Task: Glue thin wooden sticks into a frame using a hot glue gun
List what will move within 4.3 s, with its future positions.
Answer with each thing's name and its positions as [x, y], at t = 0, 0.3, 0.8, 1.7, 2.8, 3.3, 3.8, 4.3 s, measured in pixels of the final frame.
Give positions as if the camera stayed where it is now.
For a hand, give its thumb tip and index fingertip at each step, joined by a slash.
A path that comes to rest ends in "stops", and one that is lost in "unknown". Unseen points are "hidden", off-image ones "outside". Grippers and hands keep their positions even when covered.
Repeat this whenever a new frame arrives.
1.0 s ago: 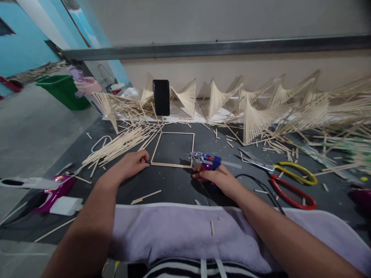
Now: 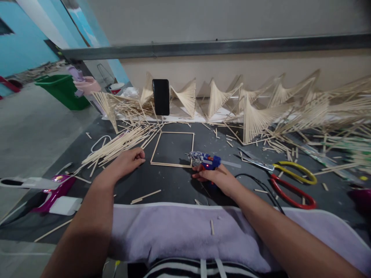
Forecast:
blue hot glue gun: [207, 161] [207, 161] [207, 160] [207, 161] [207, 161] [208, 159] [212, 158] [224, 155]
thin wooden stick: [172, 165] [172, 165] [171, 165] [171, 166] [171, 166] [174, 166] [171, 174] [172, 141]
left hand: [144, 161]/[143, 161] [146, 164]/[145, 164] [150, 165]/[147, 165] [150, 164]/[147, 164] [149, 163]/[146, 165] [168, 168]/[169, 169] [162, 175]/[167, 176] [172, 142]/[172, 143]
right hand: [200, 173]/[199, 169] [200, 174]/[198, 169] [200, 172]/[199, 169] [200, 173]/[198, 169] [200, 174]/[199, 169] [201, 171]/[199, 168] [205, 169]/[202, 167] [214, 164]/[210, 166]

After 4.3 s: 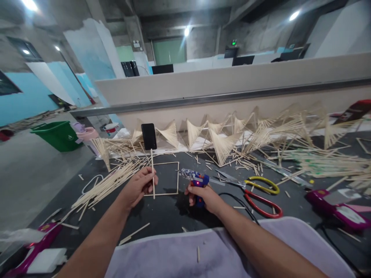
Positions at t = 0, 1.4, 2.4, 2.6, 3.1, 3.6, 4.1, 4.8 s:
blue hot glue gun: [197, 179] [190, 196] [187, 198] [187, 198] [188, 199] [192, 185] [199, 176] [194, 178]
thin wooden stick: [153, 174] [152, 177] [147, 176] [148, 176] [147, 176] [147, 175] [158, 175] [167, 176]
left hand: [155, 174]/[156, 175] [156, 178]/[157, 181] [151, 178]/[153, 178] [151, 177]/[152, 178] [150, 177]/[151, 178] [149, 176]/[151, 177] [161, 179]/[163, 179] [170, 180]/[174, 182]
right hand: [190, 188]/[189, 190] [185, 202]/[187, 202] [185, 203]/[189, 209] [187, 205]/[191, 209] [187, 204]/[191, 209] [188, 194]/[190, 199] [191, 180]/[191, 181] [186, 186]/[186, 185]

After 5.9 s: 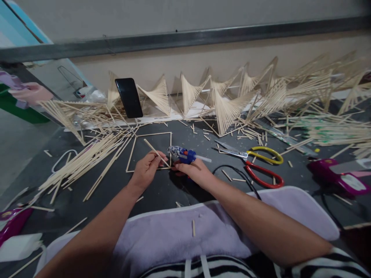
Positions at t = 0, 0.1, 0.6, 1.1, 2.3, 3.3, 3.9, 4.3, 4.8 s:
blue hot glue gun: [183, 155] [183, 155] [189, 153] [191, 159] [189, 161] [191, 158] [190, 156] [190, 156] [187, 158]
right hand: [176, 167]/[173, 163] [176, 167]/[173, 162] [180, 162]/[179, 160] [191, 174]/[194, 175] [190, 176]/[193, 177] [191, 172]/[194, 174] [181, 166]/[179, 164] [182, 165]/[179, 163] [180, 168]/[173, 165]

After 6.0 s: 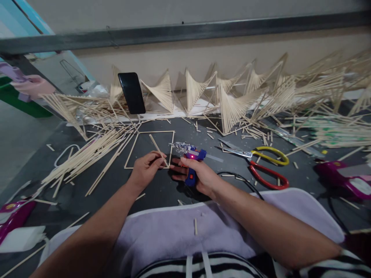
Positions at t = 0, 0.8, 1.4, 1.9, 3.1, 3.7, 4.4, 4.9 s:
blue hot glue gun: [191, 155] [190, 156] [191, 155] [193, 156] [186, 167] [187, 163] [186, 166] [199, 150]
right hand: [183, 160]/[180, 159] [182, 160]/[180, 160] [183, 161]/[179, 157] [187, 167]/[191, 171] [189, 176]/[190, 178] [188, 174]/[191, 176] [188, 177]/[190, 178] [191, 158]/[189, 159]

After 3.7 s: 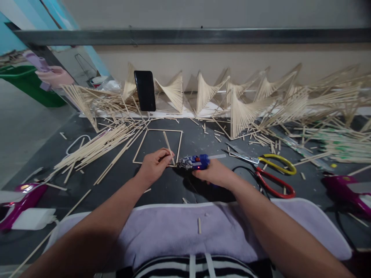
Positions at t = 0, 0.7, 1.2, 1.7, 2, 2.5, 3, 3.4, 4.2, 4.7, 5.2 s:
blue hot glue gun: [195, 162] [194, 165] [209, 150] [197, 157] stops
right hand: [196, 173]/[198, 175] [195, 176]/[197, 177] [200, 158]/[198, 158] [191, 165]/[191, 169] [189, 166]/[189, 171] [190, 166]/[191, 170] [189, 164]/[187, 168] [188, 164]/[185, 166] [189, 164]/[186, 165] stops

